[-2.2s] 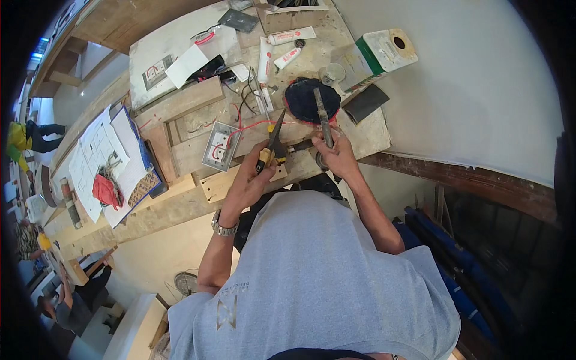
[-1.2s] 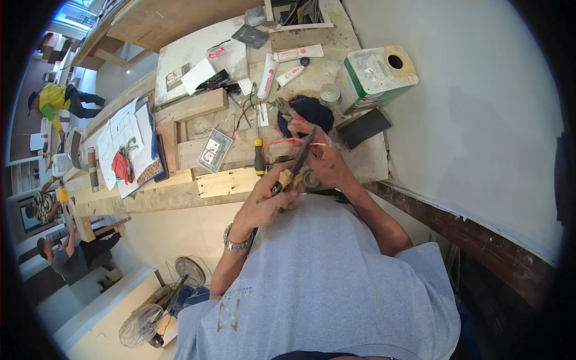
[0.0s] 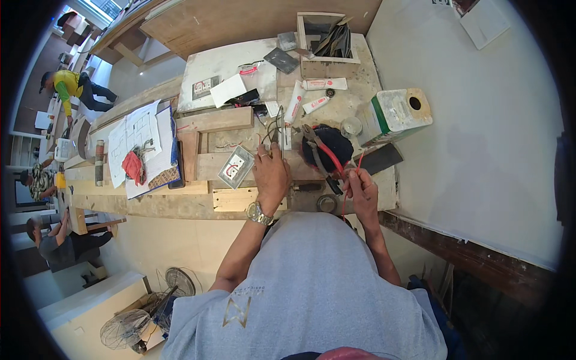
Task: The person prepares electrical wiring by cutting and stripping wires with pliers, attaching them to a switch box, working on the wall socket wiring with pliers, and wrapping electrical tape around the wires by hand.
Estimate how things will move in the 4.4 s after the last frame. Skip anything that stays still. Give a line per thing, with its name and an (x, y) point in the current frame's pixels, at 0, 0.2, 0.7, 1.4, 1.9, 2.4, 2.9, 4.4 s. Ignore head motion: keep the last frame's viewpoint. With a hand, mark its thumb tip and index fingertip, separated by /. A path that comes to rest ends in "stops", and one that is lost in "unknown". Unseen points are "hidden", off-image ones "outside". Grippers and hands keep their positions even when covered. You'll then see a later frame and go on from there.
short red wire: (356, 169) (355, 168) (348, 165) (355, 157) (352, 158) hidden hidden (340, 170)
left hand: (284, 161)/(272, 143) (288, 172)/(280, 155) (291, 185)/(282, 162) (292, 174)/(287, 158) (313, 164)/(308, 156) (498, 249)/(509, 228) (483, 259)/(501, 226) outside
right hand: (354, 172)/(346, 174) (350, 172)/(344, 174) (343, 171)/(337, 172) (349, 165)/(342, 161) (353, 170)/(350, 165) (355, 178)/(354, 176) (352, 181)/(349, 178) (345, 182)/(345, 180)

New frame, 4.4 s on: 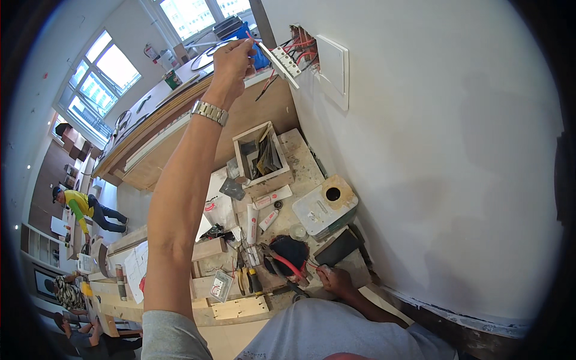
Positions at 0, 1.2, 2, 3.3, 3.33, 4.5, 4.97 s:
short red wire: (313, 264) (314, 265) (320, 262) (242, 276) (243, 278) (259, 272) (263, 268)
left hand: (252, 40)/(255, 43) (243, 34)/(252, 37) (244, 270)/(250, 270) (239, 292)/(247, 292) (240, 292)/(248, 292) (252, 286)/(257, 290) (254, 286)/(259, 288)
right hand: (318, 274)/(319, 271) (319, 272)/(320, 270) (318, 270)/(315, 266) (303, 266)/(300, 254) (321, 268)/(316, 250) (294, 278)/(296, 247) (304, 257)/(309, 225)

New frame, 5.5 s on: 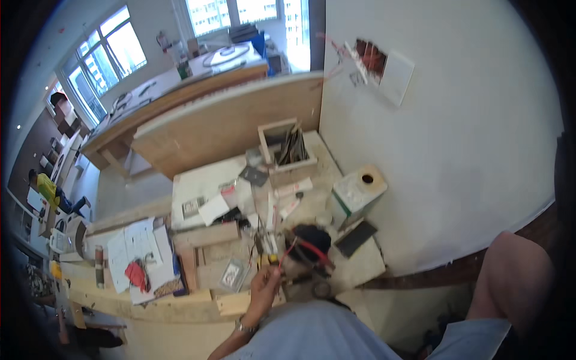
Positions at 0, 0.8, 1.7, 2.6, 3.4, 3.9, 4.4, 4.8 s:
yellow-handled needle-nose pliers: (261, 252) (261, 252) (261, 252) (261, 252) (258, 262) (258, 257) (248, 257) (268, 247)
red-handled combination pliers: (305, 247) (305, 247) (299, 247) (304, 248) (327, 259) (331, 253) (349, 236) (357, 226)
short red wire: (285, 255) (248, 251) (237, 246) (249, 264) (247, 261) (245, 259) hidden hidden
left hand: (278, 271)/(280, 275) (244, 263)/(251, 259) (235, 262)/(242, 257) (253, 279)/(250, 271) (270, 272)/(262, 273) (270, 273)/(258, 267) (249, 269)/(245, 271) (269, 261)/(269, 252)
right hand: (435, 182)/(434, 161) (318, 270)/(319, 265) (309, 271)/(312, 261) (312, 262)/(317, 259) (326, 276)/(329, 278) (328, 273)/(328, 273) (350, 261)/(338, 257) (355, 247)/(345, 252)

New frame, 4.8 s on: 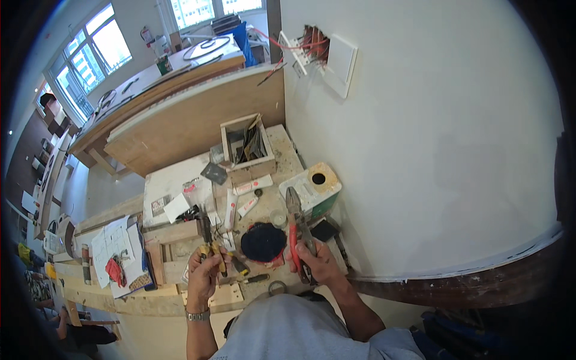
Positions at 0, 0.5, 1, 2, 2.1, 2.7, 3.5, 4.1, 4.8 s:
yellow-handled needle-nose pliers: (209, 243) (250, 216) (262, 208) (308, 62) (303, 56) (300, 52) stops
red-handled combination pliers: (297, 227) (299, 244) (314, 232) (334, 231) (333, 227) (311, 106) (312, 71) (312, 70) (305, 69)
left hand: (216, 256)/(217, 247) (257, 232)/(261, 223) (268, 220)/(273, 210) (317, 70)/(313, 79) (315, 63)/(307, 73) (310, 57)/(301, 68) (307, 56)/(301, 70) (308, 58)/(301, 71) (308, 57)/(307, 71)
right hand: (298, 248)/(290, 252) (317, 256)/(297, 261) (315, 262)/(305, 256) (330, 253)/(323, 251) (328, 249)/(320, 248) (299, 130)/(298, 121) (299, 87)/(296, 86) (299, 91)/(298, 89) (293, 99)/(306, 86)

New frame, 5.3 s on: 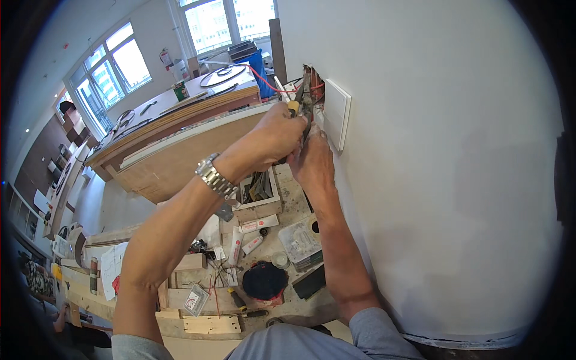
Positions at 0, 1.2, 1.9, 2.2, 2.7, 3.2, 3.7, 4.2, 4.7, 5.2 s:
red-handled combination pliers: (308, 108) (312, 104) (309, 110) (311, 115) (313, 119) (310, 107) (311, 108) (314, 119) (313, 121) (314, 108)
left hand: (307, 118)/(300, 126) (310, 114)/(309, 120) (302, 136)/(298, 132) (302, 142)/(298, 135) (295, 141)/(295, 137) (304, 132)/(299, 127) (306, 122)/(299, 130) (299, 145)/(301, 133) (289, 137)/(288, 126) (314, 132)/(311, 133)
right hand: (295, 147)/(307, 133) (304, 145)/(303, 134) (300, 147)/(306, 129) (307, 150)/(307, 132) (301, 153)/(302, 140) (295, 149)/(308, 130) (290, 151)/(296, 138) (307, 156)/(310, 140) (300, 152)/(299, 140) (303, 153)/(306, 136)

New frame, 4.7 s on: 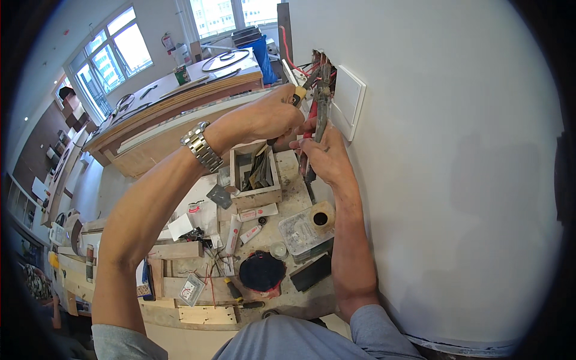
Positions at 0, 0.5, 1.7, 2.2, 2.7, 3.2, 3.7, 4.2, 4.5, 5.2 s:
yellow-handled needle-nose pliers: (302, 90) (310, 88) (301, 90) (307, 94) (305, 93) (305, 97) (287, 151) (208, 287) (216, 305) (184, 304)
red-handled combination pliers: (320, 109) (321, 95) (321, 107) (321, 108) (321, 109) (324, 116) (320, 165) (285, 262) (272, 286) (272, 286)
left hand: (294, 124)/(293, 112) (322, 120)/(319, 121) (292, 119)/(286, 112) (305, 124)/(300, 119) (298, 133)/(298, 117) (309, 131)/(302, 126) (288, 192)/(289, 180) (220, 296)/(217, 297) (222, 314)/(218, 314) (195, 310)/(188, 310)
right hand: (304, 140)/(304, 128) (307, 141)/(311, 124) (306, 142)/(307, 127) (309, 139)/(315, 124) (303, 140)/(304, 128) (306, 138)/(306, 127) (307, 179)/(313, 156) (278, 280)/(282, 268) (274, 301)/(272, 294) (272, 298)/(272, 291)

